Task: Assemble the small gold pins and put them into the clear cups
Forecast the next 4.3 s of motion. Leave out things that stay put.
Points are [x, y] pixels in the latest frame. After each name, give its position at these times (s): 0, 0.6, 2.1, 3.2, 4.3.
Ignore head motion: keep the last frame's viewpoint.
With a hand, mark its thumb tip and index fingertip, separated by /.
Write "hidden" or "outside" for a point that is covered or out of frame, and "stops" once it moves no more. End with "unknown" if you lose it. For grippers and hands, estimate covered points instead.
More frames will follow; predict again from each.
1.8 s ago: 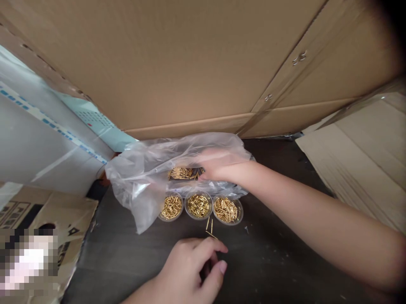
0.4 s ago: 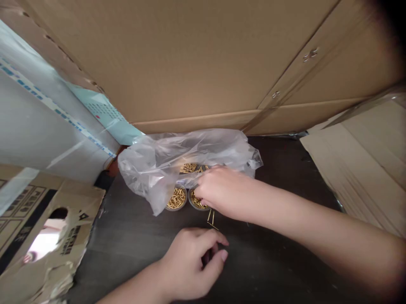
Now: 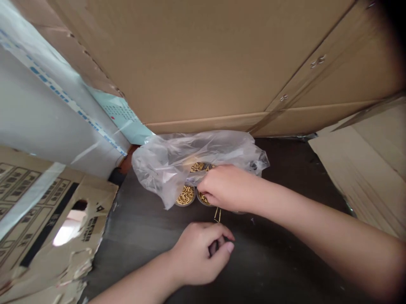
left hand: [228, 248]/[234, 244] [223, 229]/[219, 240] [227, 225]/[223, 232] [234, 233]/[232, 240] [230, 232]/[226, 240]
right hand: [212, 192]/[213, 198] [231, 228]/[237, 238] [241, 224]/[238, 230] [239, 237]/[236, 238] [235, 243]/[239, 228]

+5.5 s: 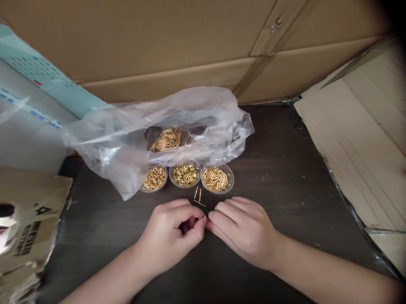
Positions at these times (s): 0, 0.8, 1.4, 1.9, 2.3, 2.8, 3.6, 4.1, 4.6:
small gold pin: hidden [205, 222] [209, 220] [214, 223] [213, 231] [213, 232] [210, 228] stops
left hand: [201, 221]/[205, 227] [202, 217]/[201, 228] [204, 219]/[207, 228] [204, 228]/[206, 237] [206, 236]/[205, 248] [208, 234]/[203, 247] [210, 224]/[199, 242] [212, 218]/[198, 242] [210, 217]/[199, 242]
right hand: [207, 217]/[218, 228] [208, 223]/[213, 231] [215, 220]/[217, 231] [217, 221]/[239, 233] [216, 228]/[240, 238] [216, 229]/[240, 238] [213, 231]/[233, 242] [216, 229]/[229, 249] [216, 227]/[228, 246]

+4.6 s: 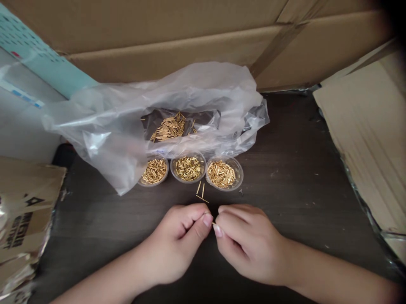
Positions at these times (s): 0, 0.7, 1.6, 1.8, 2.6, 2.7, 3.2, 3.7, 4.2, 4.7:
left hand: [214, 216]/[201, 241] [215, 217]/[203, 243] [250, 285]/[208, 245] [251, 281]/[206, 242] [246, 274]/[205, 242] [246, 273]/[205, 242] [213, 229]/[210, 219] [196, 224]/[206, 224] [211, 235]/[217, 240] [214, 238]/[216, 240]
right hand: [220, 226]/[233, 247] [222, 228]/[233, 242] [223, 231]/[233, 247] [224, 232]/[231, 246] [222, 232]/[232, 244] [221, 232]/[232, 245] [217, 225]/[216, 236] [219, 228]/[217, 238] [159, 170]/[162, 178] [154, 171]/[154, 177]

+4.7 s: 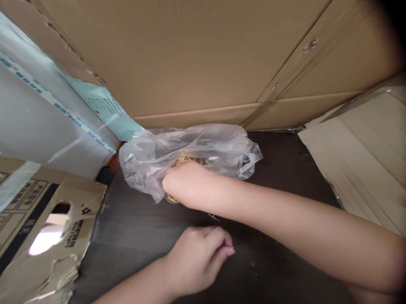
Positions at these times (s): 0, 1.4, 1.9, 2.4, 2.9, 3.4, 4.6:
small gold pin: hidden hidden [228, 229] [235, 239] [231, 236] [235, 241] [236, 242]
left hand: [229, 248]/[230, 251] [224, 233]/[231, 236] [224, 232]/[230, 234] [234, 236]/[233, 246] [228, 236]/[227, 241] [230, 241]/[226, 251] [228, 247]/[228, 257]
right hand: [181, 189]/[181, 194] [232, 233]/[232, 237] [233, 233]/[229, 234] [238, 237]/[229, 230] [234, 237]/[230, 238] [243, 241]/[250, 255] [243, 239]/[253, 253]

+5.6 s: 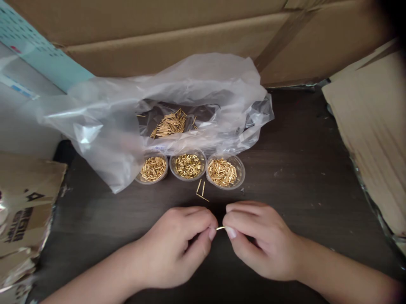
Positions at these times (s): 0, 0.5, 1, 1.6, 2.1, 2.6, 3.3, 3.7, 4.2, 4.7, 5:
small gold pin: [220, 228] [219, 231] [221, 233] [217, 229] [216, 231] [218, 231] [186, 131] hidden hidden hidden hidden
left hand: [209, 233]/[208, 245] [207, 236]/[205, 248] [211, 235]/[212, 245] [211, 228]/[216, 237] [207, 235]/[201, 249] [207, 236]/[204, 250] [213, 240]/[213, 241] [211, 240]/[212, 246] [211, 236]/[210, 244] [212, 225]/[216, 222] [211, 219]/[207, 223]
right hand: [231, 226]/[240, 244] [232, 231]/[241, 247] [229, 232]/[238, 248] [226, 234]/[234, 250] [226, 232]/[235, 250] [227, 233]/[229, 250] [199, 136]/[199, 147] [184, 156]/[189, 163] [187, 160]/[187, 167] [222, 229]/[209, 223] [226, 226]/[213, 218]

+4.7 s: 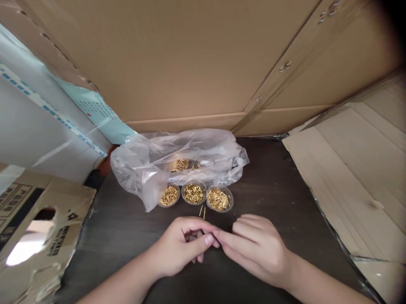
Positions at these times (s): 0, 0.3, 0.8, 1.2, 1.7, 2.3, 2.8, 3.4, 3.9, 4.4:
small gold pin: hidden hidden hidden hidden [215, 230] [217, 233] [219, 236] [221, 233] [219, 234] [220, 237]
left hand: [217, 236]/[220, 238] [216, 233]/[213, 239] [215, 233]/[210, 237] [216, 231]/[210, 236] [214, 227]/[211, 232] [216, 234]/[216, 242] [220, 234]/[217, 240] [219, 230]/[215, 239] [219, 232]/[216, 244] [218, 237]/[218, 249]
right hand: [224, 240]/[215, 236] [226, 237]/[217, 231] [226, 197]/[228, 203] [227, 194]/[231, 199] [220, 232]/[219, 237] [222, 236]/[227, 244] [227, 238]/[220, 235] [227, 234]/[225, 241] [224, 234]/[225, 243] [226, 238]/[230, 248]

